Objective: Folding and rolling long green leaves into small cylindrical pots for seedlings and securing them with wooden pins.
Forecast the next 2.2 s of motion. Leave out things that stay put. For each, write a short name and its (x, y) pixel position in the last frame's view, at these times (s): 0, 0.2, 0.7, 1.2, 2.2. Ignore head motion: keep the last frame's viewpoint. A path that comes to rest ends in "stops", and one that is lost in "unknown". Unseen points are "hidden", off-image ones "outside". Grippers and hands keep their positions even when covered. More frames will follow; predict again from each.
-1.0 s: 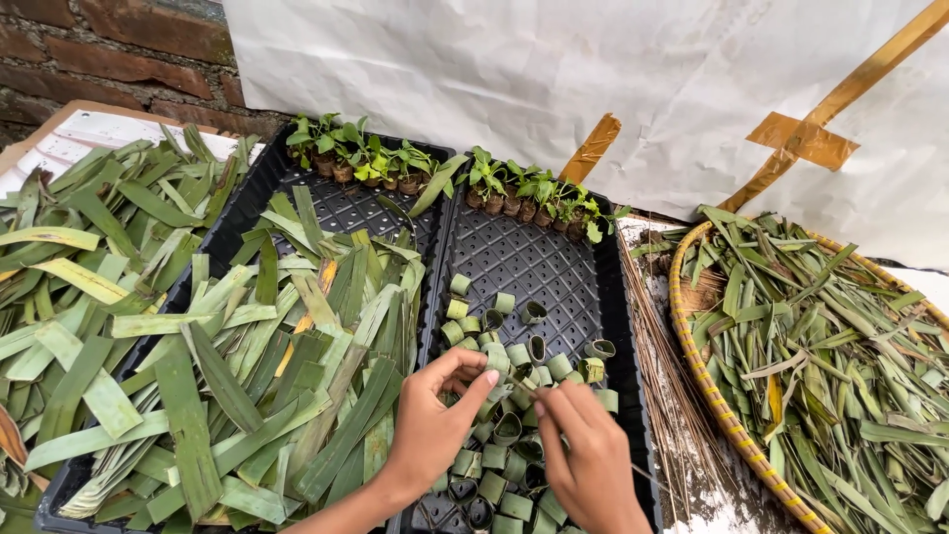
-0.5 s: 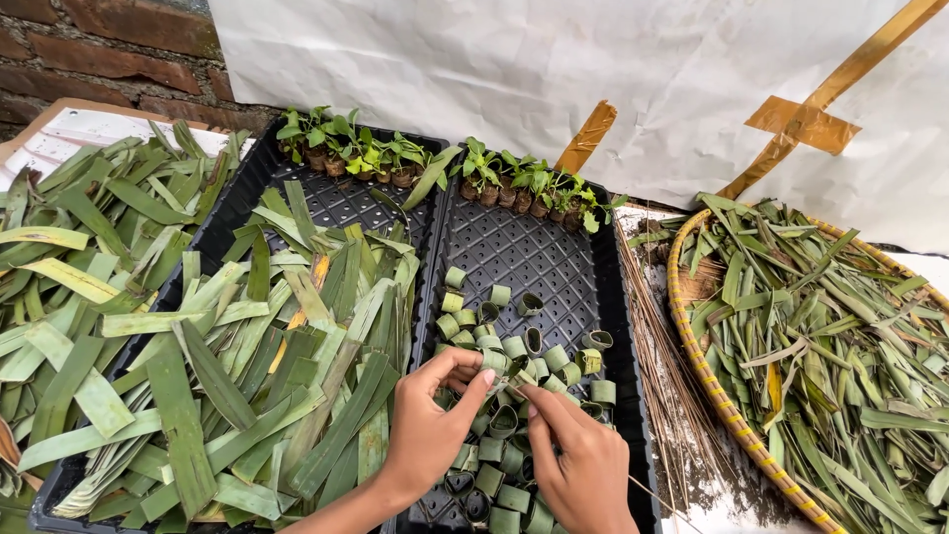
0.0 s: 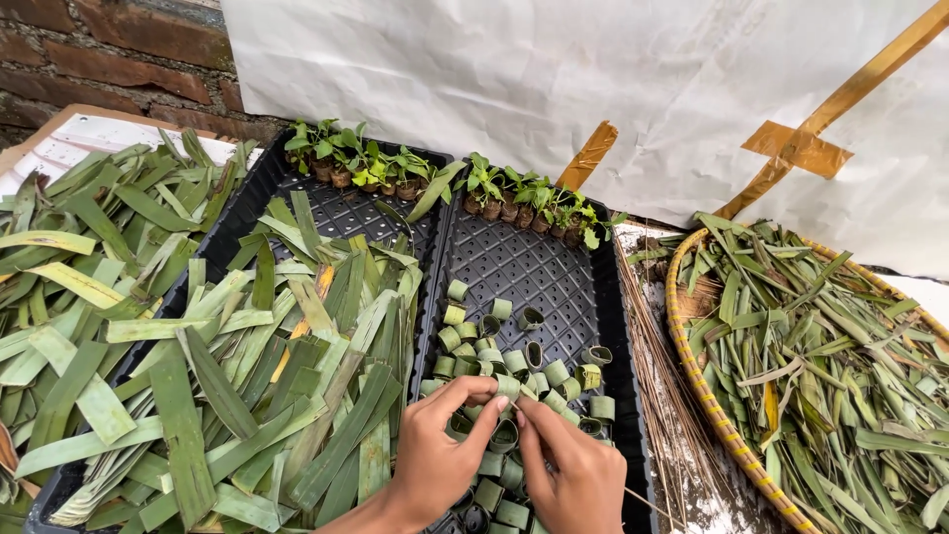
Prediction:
thin wooden stick: (630, 492) (632, 497) (620, 498) (614, 491) (614, 480)

